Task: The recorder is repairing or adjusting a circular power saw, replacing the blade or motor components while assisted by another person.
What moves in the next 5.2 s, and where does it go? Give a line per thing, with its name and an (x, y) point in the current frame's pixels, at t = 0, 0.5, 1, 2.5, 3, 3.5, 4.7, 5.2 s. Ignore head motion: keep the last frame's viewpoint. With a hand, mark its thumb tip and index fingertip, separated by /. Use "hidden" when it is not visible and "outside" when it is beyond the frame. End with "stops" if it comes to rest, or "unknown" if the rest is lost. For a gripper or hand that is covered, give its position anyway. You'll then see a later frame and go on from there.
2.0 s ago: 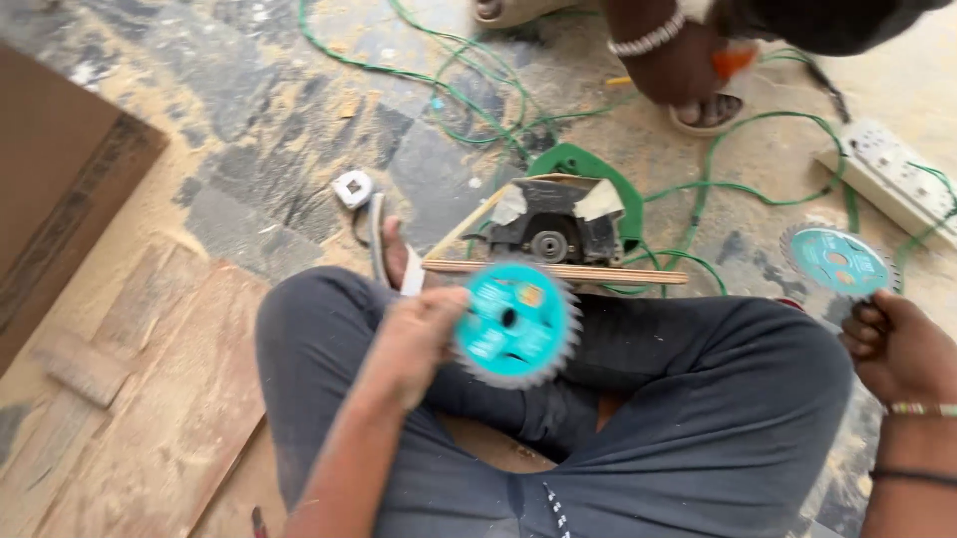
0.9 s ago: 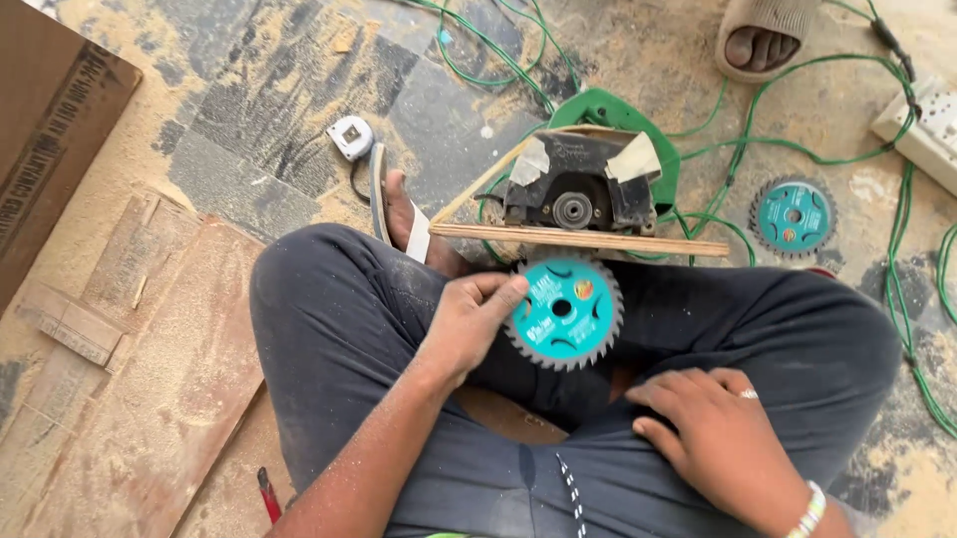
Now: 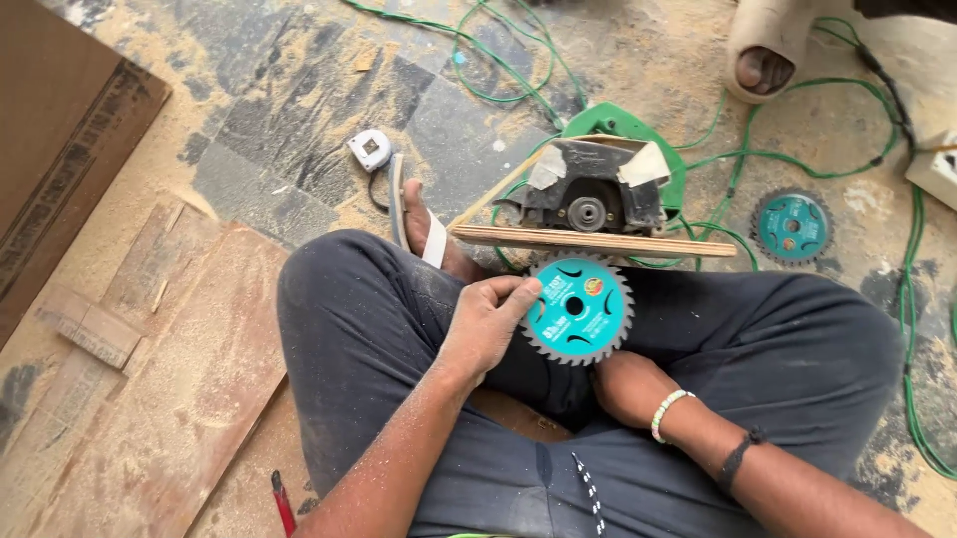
bright teal saw blade: (576, 306) (583, 284) (585, 225) (614, 234) (614, 234) (614, 234) (593, 233) (584, 230)
small metal bolt: hidden hidden hidden (625, 315) (622, 312) (621, 306) (614, 217) (595, 224)
left hand: (537, 285)/(544, 295) (535, 268)/(551, 269) (555, 256)/(562, 260) (578, 253)/(592, 224) (591, 235)/(604, 205) (599, 230)/(610, 223) (599, 286)/(595, 286) (584, 269)/(586, 269)
right hand: (599, 378)/(603, 382) (585, 375)/(581, 363) (590, 382)/(594, 375) (631, 317)/(629, 317) (631, 306)/(625, 309) (627, 310)/(624, 303) (619, 223)/(611, 206) (603, 226)/(599, 213)

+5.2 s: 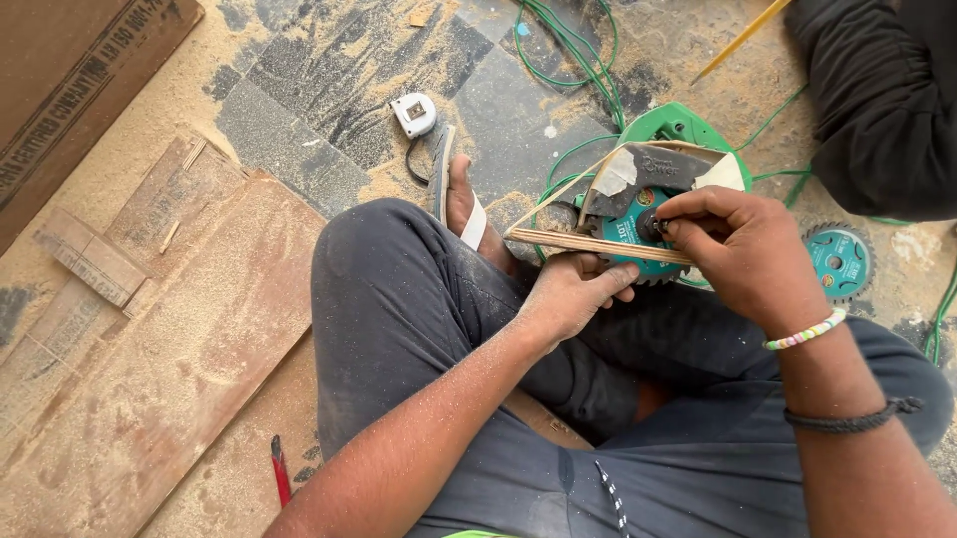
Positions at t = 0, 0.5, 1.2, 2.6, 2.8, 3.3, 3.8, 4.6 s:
right hand: (670, 228)/(665, 213) (662, 225)/(656, 214) (658, 231)/(656, 218) (670, 227)/(652, 203) (658, 232)/(661, 203) (669, 232)/(647, 200) (656, 233)/(664, 199) (652, 223)/(668, 216)

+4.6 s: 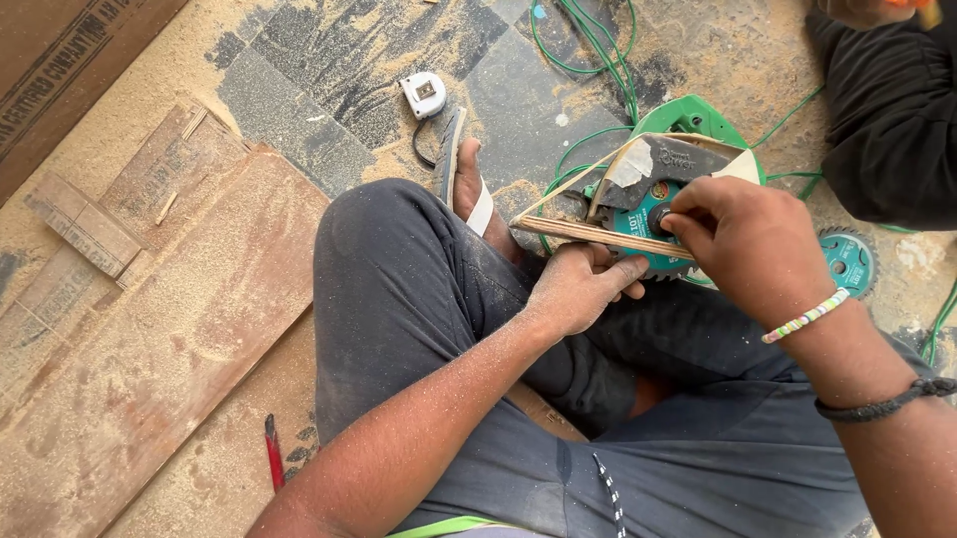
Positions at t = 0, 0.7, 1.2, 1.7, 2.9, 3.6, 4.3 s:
green circular saw with plywood base: (670, 181) (674, 183) (674, 182) (675, 183) (678, 190) (686, 188) (690, 187)
right hand: (666, 221)/(683, 215) (684, 226)/(674, 210) (678, 233)/(678, 199) (678, 226)/(681, 204) (667, 227)/(682, 226) (666, 218)/(690, 226) (849, 49)/(821, 73)

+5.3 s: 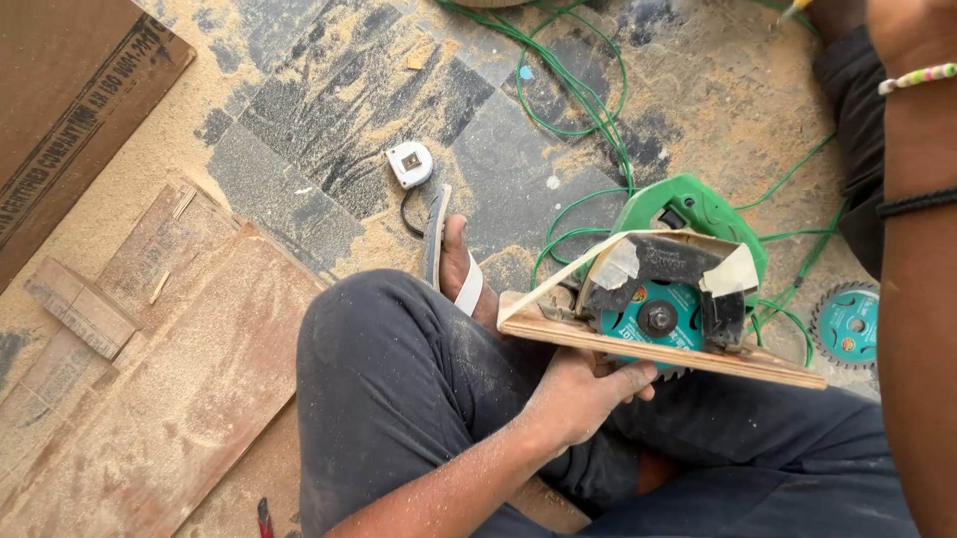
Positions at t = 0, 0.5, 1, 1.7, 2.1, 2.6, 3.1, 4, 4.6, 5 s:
bright teal saw blade: (655, 321) (648, 330) (649, 349) (624, 353) stops
green circular saw with plywood base: (668, 281) (662, 291) (658, 318) (633, 317) (651, 355) stops
long screwdriver with orange handle: (796, 9) (796, 9) (845, 174) (798, 416) (766, 485) outside (781, 391) (637, 329) (599, 371) (679, 311)
red-handled pincers: (265, 520) (265, 520) (265, 520) (265, 520) (265, 520) (265, 520) outside (590, 341) (757, 347) (789, 335)
left hand: (650, 371)/(649, 360) (644, 376)/(643, 364) (645, 388)/(644, 376) (636, 386)/(641, 387) (532, 434)/(538, 400) (237, 530)/(185, 532) outside outside/(592, 309) (713, 420)/(693, 384) (715, 371)/(762, 338)

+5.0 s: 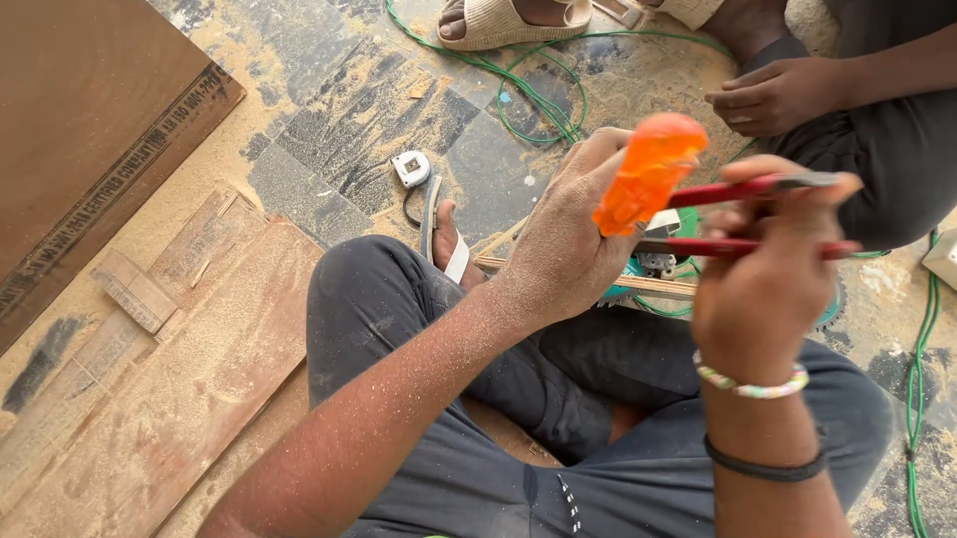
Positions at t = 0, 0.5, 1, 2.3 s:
long screwdriver with orange handle: (636, 191) (623, 243) (549, 105) (645, 166)
red-handled pincers: (725, 218) (774, 233) (737, 241) (700, 227)
left hand: (654, 207)/(679, 172) (719, 283)/(702, 233) (545, 121)/(589, 113) (629, 183)/(690, 168)
right hand: (819, 202)/(743, 201) (903, 210)/(819, 178) (882, 240)/(823, 178) (757, 240)/(736, 147)

